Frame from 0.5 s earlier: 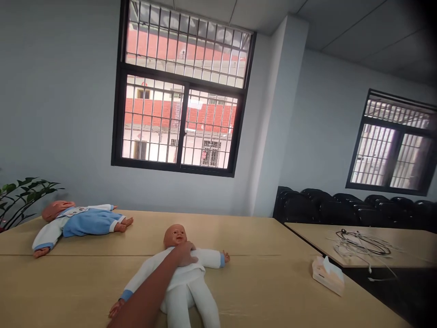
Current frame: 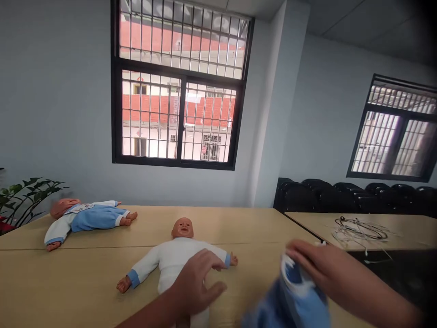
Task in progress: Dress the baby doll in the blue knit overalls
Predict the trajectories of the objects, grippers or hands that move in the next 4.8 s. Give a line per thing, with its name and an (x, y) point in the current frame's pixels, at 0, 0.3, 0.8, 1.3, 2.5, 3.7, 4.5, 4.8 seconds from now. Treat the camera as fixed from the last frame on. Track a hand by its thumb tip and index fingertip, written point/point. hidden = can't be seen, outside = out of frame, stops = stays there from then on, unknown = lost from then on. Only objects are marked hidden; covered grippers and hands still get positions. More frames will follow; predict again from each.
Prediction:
blue knit overalls: hidden (230, 251) (205, 237) (185, 299) (175, 310) (188, 292) (190, 289) (192, 308)
left hand: (222, 283)/(220, 263) (210, 283)/(204, 255) (172, 202)/(167, 197) outside (175, 289)/(172, 282) (175, 272)/(181, 269) (172, 294)/(184, 275) (170, 305)/(180, 299)

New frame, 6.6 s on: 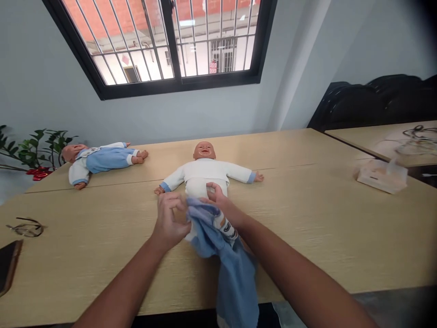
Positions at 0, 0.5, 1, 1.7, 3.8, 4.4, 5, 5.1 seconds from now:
baby doll in white top: (206, 180) (205, 181) (205, 180) (206, 181) (203, 193) (206, 190) stops
blue knit overalls: (224, 244) (216, 249) (207, 243) (208, 244) hidden (206, 239) (204, 223) (206, 228)
left hand: (187, 211)/(182, 209) (189, 209)/(190, 214) (183, 208)/(187, 204) (196, 217)/(192, 208) (162, 314)/(175, 287) (207, 216)/(204, 208) (211, 191)/(215, 187) (212, 198)/(215, 190)
right hand: (199, 197)/(203, 183) (202, 204)/(197, 201) (196, 196)/(195, 190) (201, 188)/(196, 194) unknown

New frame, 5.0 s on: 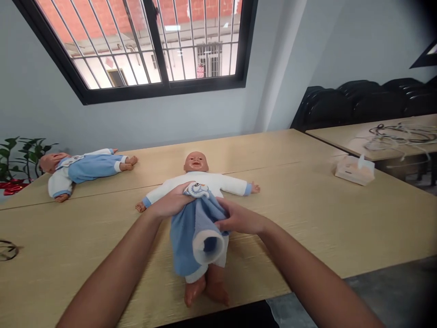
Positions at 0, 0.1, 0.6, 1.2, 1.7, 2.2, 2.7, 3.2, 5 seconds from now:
blue knit overalls: (198, 228) (199, 232) (200, 232) (204, 239) (205, 243) (194, 228) (209, 246) (209, 242) (209, 219)
left hand: (203, 195)/(207, 190) (204, 202)/(207, 194) (205, 201)/(211, 199) (212, 234)/(213, 231) (209, 268)/(216, 230) (195, 207)/(194, 199) (202, 256)/(207, 255) (205, 238)/(203, 228) (201, 223)/(193, 207)
right hand: (212, 222)/(203, 208) (212, 216)/(206, 212) (222, 224)/(210, 216) (221, 234)/(213, 227) (218, 233)/(214, 227) (215, 222)/(216, 222) (230, 191)/(219, 188) unknown

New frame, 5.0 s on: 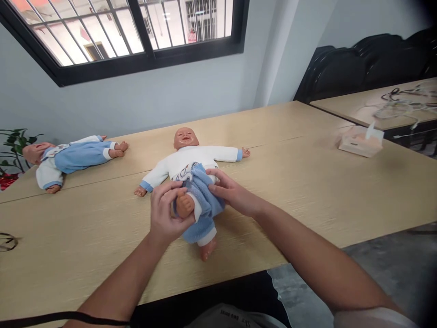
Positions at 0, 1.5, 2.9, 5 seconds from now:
baby doll in white top: (192, 169) (195, 176) (197, 174) (174, 192)
blue knit overalls: (201, 200) (214, 207) (217, 187) (172, 214)
left hand: (194, 205)/(183, 189) (192, 193)/(191, 194) (195, 199)/(191, 196) (182, 270)/(168, 242)

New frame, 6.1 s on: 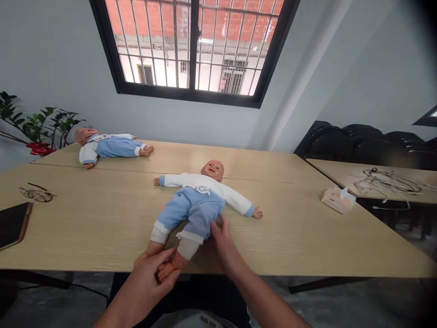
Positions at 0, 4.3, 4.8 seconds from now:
baby doll in white top: (201, 196) (219, 187) (217, 188)
left hand: (180, 269)/(183, 248) (264, 207)/(279, 227) (258, 216)/(268, 236)

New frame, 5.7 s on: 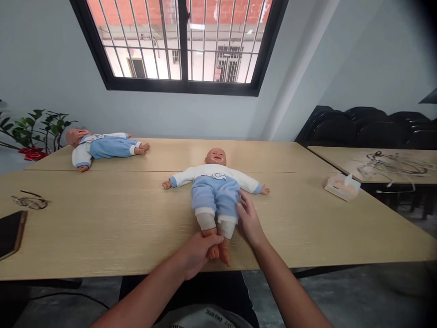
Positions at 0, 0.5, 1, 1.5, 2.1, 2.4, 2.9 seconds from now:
left hand: (224, 236)/(216, 241) (191, 219)/(187, 206) (203, 181)/(204, 178) (205, 178)/(204, 176) (197, 175)/(198, 172) (192, 177)/(195, 172) (192, 182)/(193, 176)
right hand: (236, 203)/(237, 191) (219, 181)/(218, 174) (219, 173)/(219, 176) (218, 173)/(214, 173) (216, 169)/(214, 169) (205, 172)/(204, 171) (201, 168)/(198, 168)

